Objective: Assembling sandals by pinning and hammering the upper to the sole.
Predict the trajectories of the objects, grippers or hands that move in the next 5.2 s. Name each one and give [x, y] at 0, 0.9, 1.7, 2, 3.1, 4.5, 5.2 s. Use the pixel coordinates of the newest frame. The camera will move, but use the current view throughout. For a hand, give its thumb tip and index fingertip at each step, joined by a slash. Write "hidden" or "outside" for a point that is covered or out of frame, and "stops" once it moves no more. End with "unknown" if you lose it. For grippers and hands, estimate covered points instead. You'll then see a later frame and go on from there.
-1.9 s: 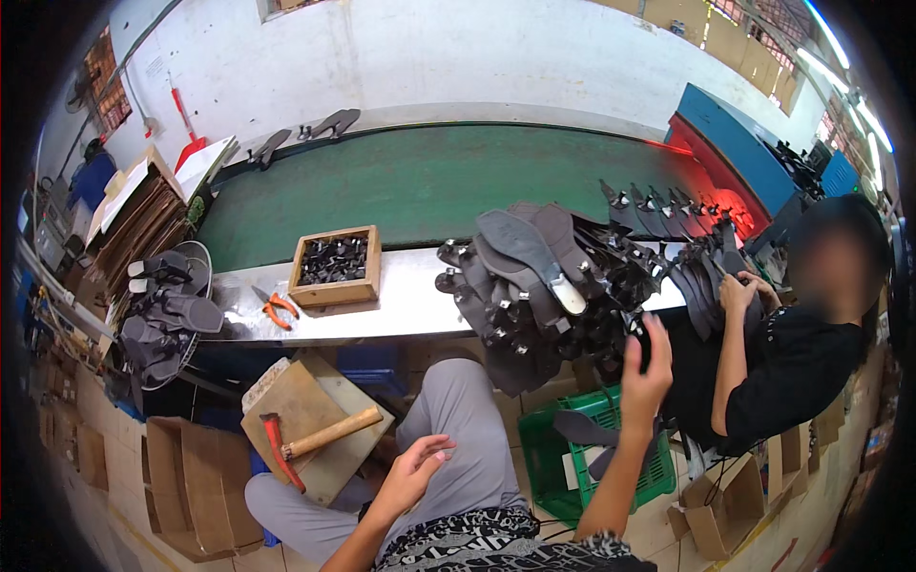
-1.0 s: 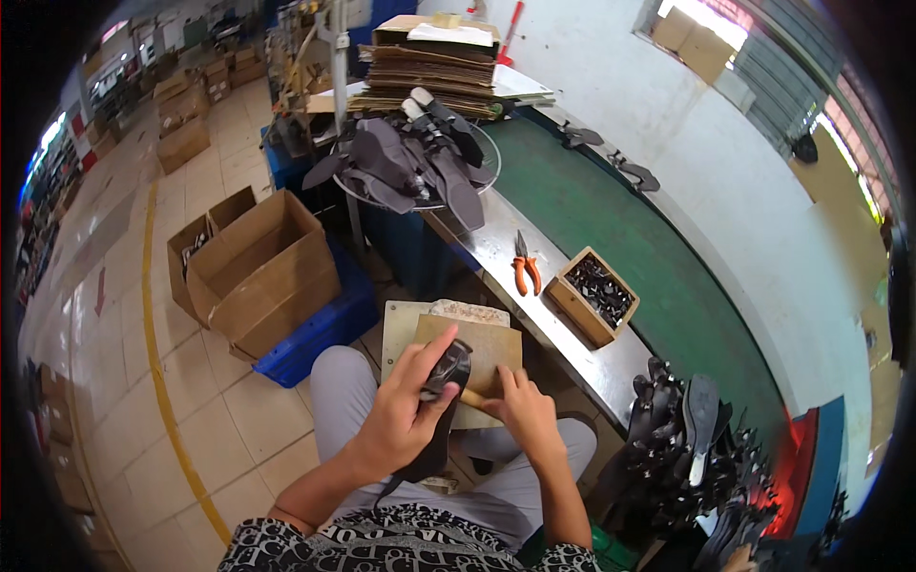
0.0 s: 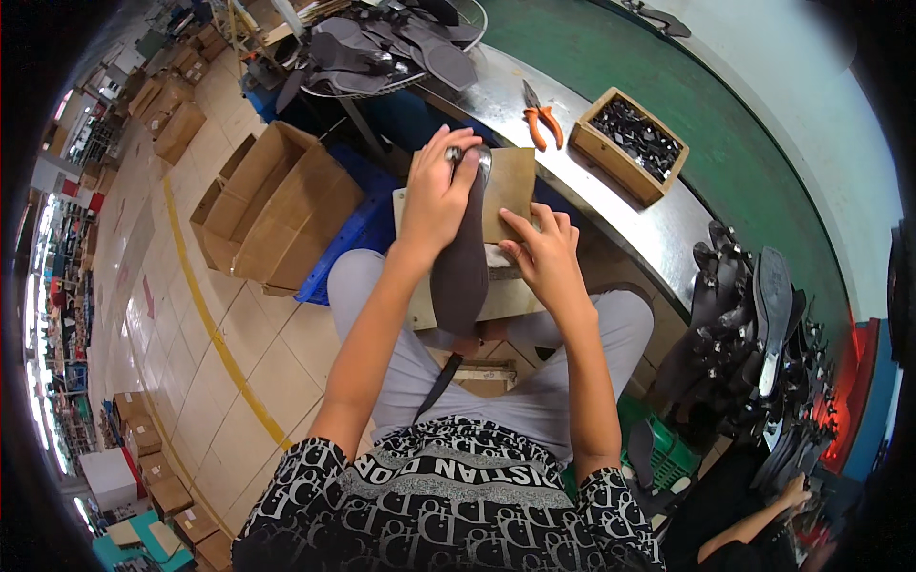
dark gray heeled sandal sole: [461, 257] [436, 231] [464, 252] [473, 256] stops
left hand: [472, 154]/[476, 143] [452, 139]/[446, 132] [471, 157]/[459, 150] [484, 163]/[473, 153] [501, 182]/[489, 159] [504, 171]/[490, 153] [495, 171]/[484, 157]
right hand: [506, 246]/[507, 214] [487, 257]/[502, 225] [542, 457]/[546, 452] [550, 470]/[550, 465] [606, 422]/[607, 422] [621, 372]/[625, 367] [614, 401]/[615, 403]

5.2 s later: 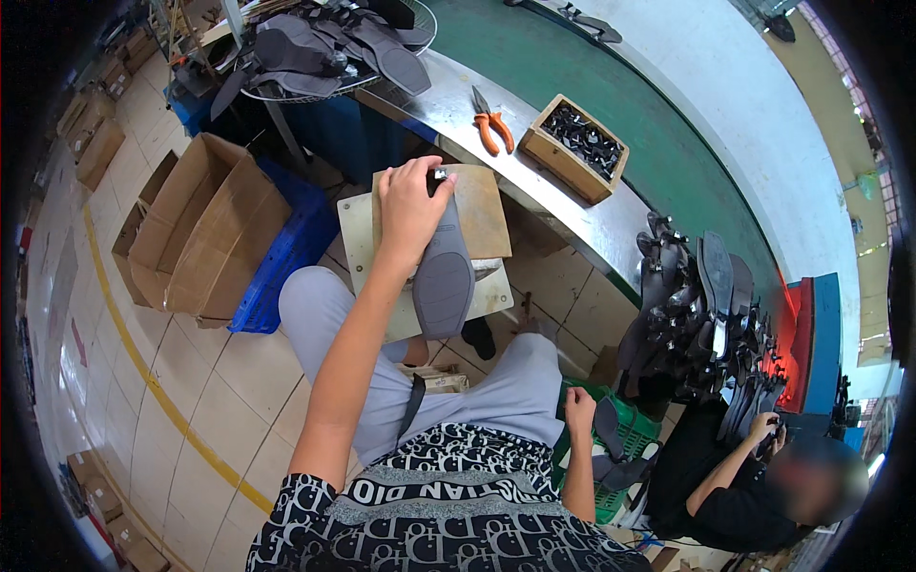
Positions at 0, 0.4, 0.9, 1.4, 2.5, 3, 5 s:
red-headed hammer with wooden handle: hidden hidden hidden hidden [547, 348] [674, 332] [438, 176]
dark gray heeled sandal sole: [444, 265] [442, 265] [431, 257] [439, 272] [470, 276] [470, 276] [446, 268]
left hand: [452, 178]/[439, 164] [454, 177]/[440, 163] [443, 165]/[430, 154] [450, 185]/[426, 155] [606, 137]/[605, 134] [568, 341]/[595, 316] [437, 202]/[430, 183]
right hand: [570, 389]/[570, 390] [573, 391]/[573, 391] [538, 287]/[534, 283] [472, 255]/[471, 251] [519, 383]/[517, 383] [608, 346]/[606, 306] [454, 192]/[454, 180]

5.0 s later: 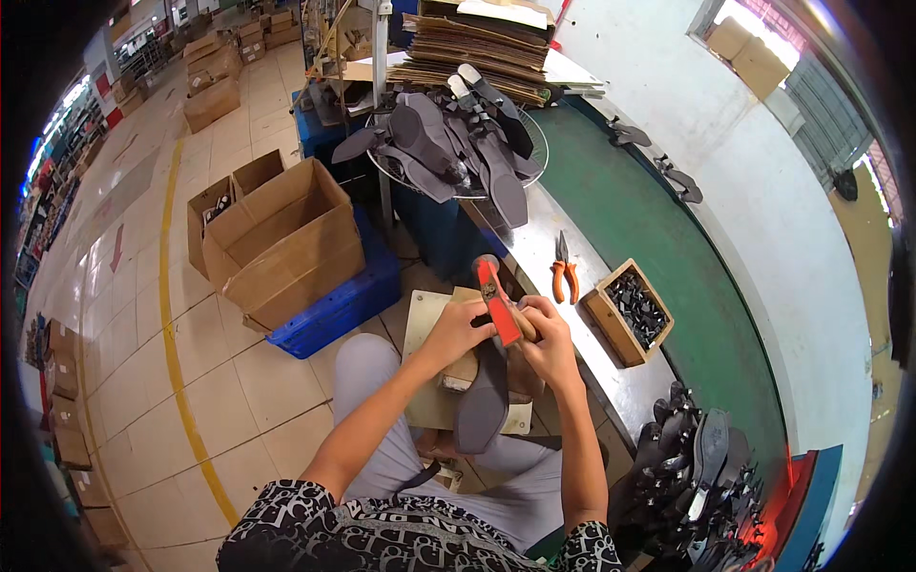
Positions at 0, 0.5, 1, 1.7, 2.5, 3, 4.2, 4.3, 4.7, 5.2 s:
red-headed hammer with wooden handle: [508, 312] [557, 338] [526, 352] [525, 341] [521, 381] stops
dark gray heeled sandal sole: [487, 386] [486, 392] [491, 394] [497, 495] outside outside [563, 290] [519, 226] [534, 172] hidden
gray sandal sole with white heel: [708, 458] [708, 458] [708, 458] [708, 458] [708, 458] [708, 458] [708, 458] [708, 458] [704, 455] [657, 372]
small black heel tip: hidden [502, 319] [506, 319] [511, 420] [541, 531] [526, 559] hidden hidden hidden hidden
left hand: [499, 330]/[499, 310] [501, 328]/[502, 310] [508, 350]/[489, 274] [508, 437]/[497, 429] [528, 549]/[531, 557] outside [486, 194]/[488, 203] [465, 151]/[466, 164] [553, 228]/[564, 199] [636, 380]/[674, 338]
right hand: [515, 328]/[519, 318] [542, 382]/[550, 350] [535, 393]/[549, 364] [532, 385]/[541, 352] [573, 535]/[518, 530] outside/[506, 555] [621, 433]/[625, 416] [628, 433]/[633, 418] [717, 487]/[729, 487] [695, 430]/[709, 421]

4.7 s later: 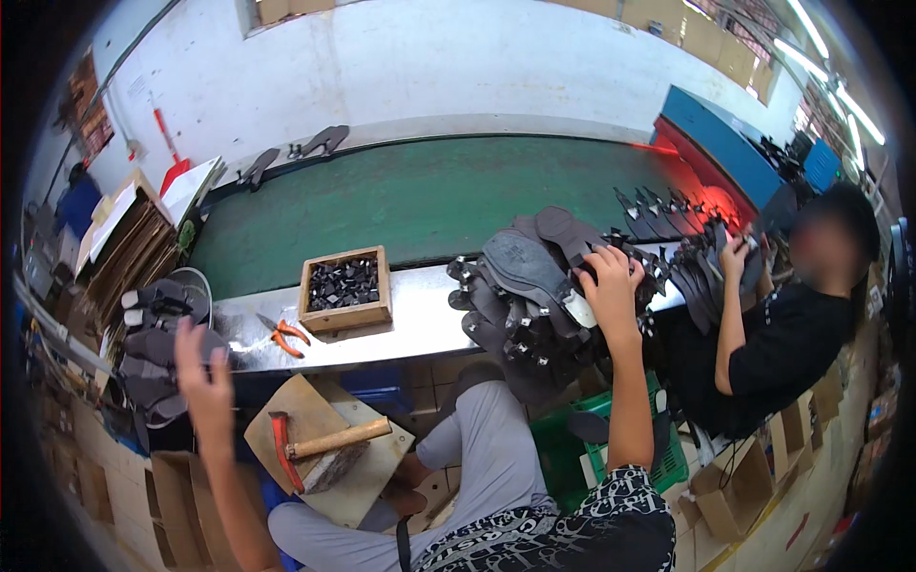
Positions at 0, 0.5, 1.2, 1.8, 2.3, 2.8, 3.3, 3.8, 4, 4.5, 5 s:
red-headed hammer with wooden handle: [322, 443] [322, 443] [322, 443] [322, 443] [400, 391] [514, 408] [387, 343] [296, 381] [284, 379] [272, 393] [279, 420]
gray sandal sole with white heel: [532, 272] [324, 345] [149, 323] stops
dark gray heeled sandal sole: hidden hidden [537, 269] [358, 509] [304, 446] [309, 455] [309, 455] [316, 431] [345, 455] [354, 454] [354, 460]
small black heel tip: hidden hidden hidden hidden hidden hidden [368, 366] [305, 417] [299, 416] [289, 409] [288, 414]
left hand: [207, 352]/[192, 328] [306, 380]/[275, 329] [252, 323]/[232, 293] [334, 479]/[320, 461] [274, 425]/[237, 427] [322, 270]/[318, 271] [354, 366]/[347, 357] [277, 388]/[271, 378] [297, 416]/[289, 405] stops
right hand: [579, 271]/[590, 256] [367, 357]/[328, 359] [596, 280]/[593, 270] [351, 412]/[331, 383] [399, 416]/[410, 408] [486, 411]/[502, 422] [379, 372]/[376, 360] [305, 409]/[308, 411] [293, 408]/[301, 408] [290, 407]/[290, 396] [306, 411]/[289, 404]

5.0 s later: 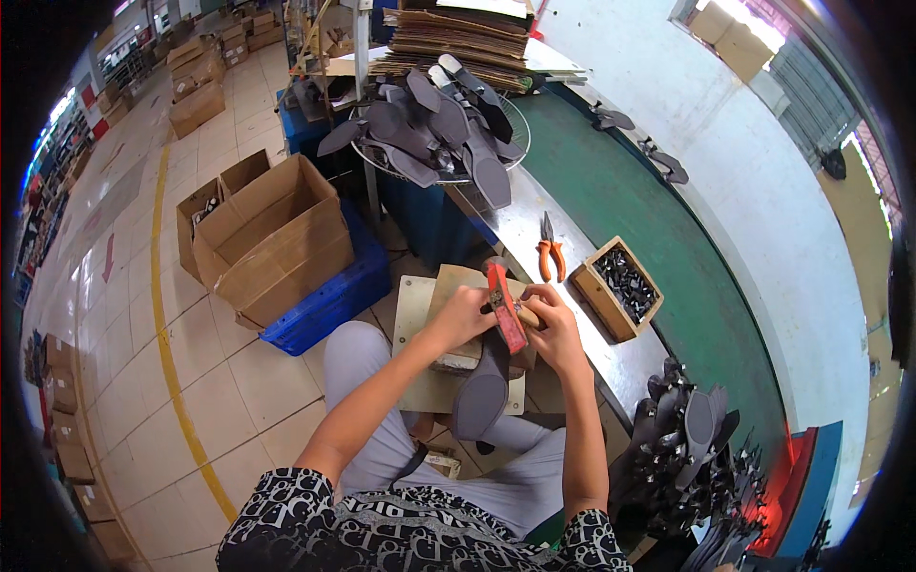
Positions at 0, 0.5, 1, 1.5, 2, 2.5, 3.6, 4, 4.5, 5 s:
red-headed hammer with wooden handle: [511, 309] [539, 302] [540, 290] [515, 304] [552, 322] [541, 334] [493, 348] stops
dark gray heeled sandal sole: [485, 383] [483, 378] [480, 375] [482, 379] [483, 378] [482, 380] [449, 533] outside [453, 523] [566, 567]
small black heel tip: [510, 309] [511, 314] [511, 300] [509, 305] [507, 310] [503, 312] [515, 497] [512, 570] hidden hidden
left hand: [503, 316]/[505, 297] [500, 319]/[508, 306] [505, 327]/[511, 297] [503, 323]/[506, 305] [510, 324]/[508, 307] [503, 340]/[489, 259] [496, 513]/[498, 517] outside [496, 490]/[509, 474] [536, 509]/[541, 503]
right hand: [521, 324]/[520, 305] [523, 323]/[530, 305] [523, 311]/[526, 300] [519, 323]/[520, 309] [546, 351]/[552, 321] [534, 361]/[538, 338] [512, 512]/[505, 479] outside/[501, 550] [512, 485]/[523, 459] outside

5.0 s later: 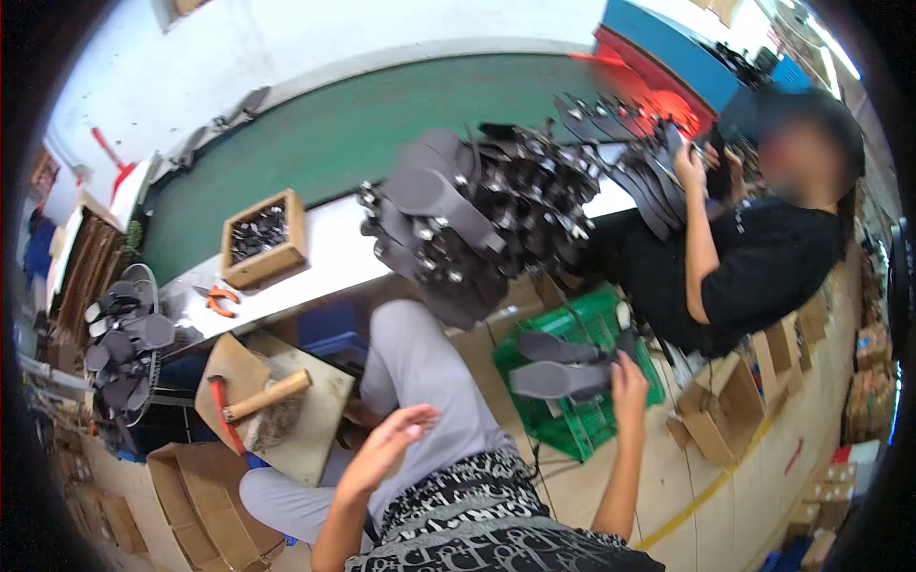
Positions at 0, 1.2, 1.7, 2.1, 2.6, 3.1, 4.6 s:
red-headed hammer with wooden handle: [255, 402] [255, 402] [255, 402] [275, 391] [361, 341] [442, 346] [246, 374]
dark gray heeled sandal sole: [565, 379] [537, 374] [537, 374] [537, 374] [537, 374] [537, 374] hidden
gray sandal sole with white heel: [441, 197] [183, 380] [135, 313] stops
dark gray heeled sandal sole: hidden [409, 188] [371, 218] [195, 450] [254, 423] [245, 411] [245, 411]
left hand: [416, 429]/[428, 410] [125, 358]/[136, 363] [288, 316]/[215, 269] [212, 448]/[184, 431] [220, 377]/[188, 379] [212, 283]/[191, 269] [217, 444]/[206, 436]
right hand: [611, 369]/[619, 356] [396, 161]/[416, 140] [348, 194]/[360, 199] [275, 401]/[257, 370] [348, 387]/[347, 381] [419, 366]/[410, 366] [243, 425]/[231, 419]

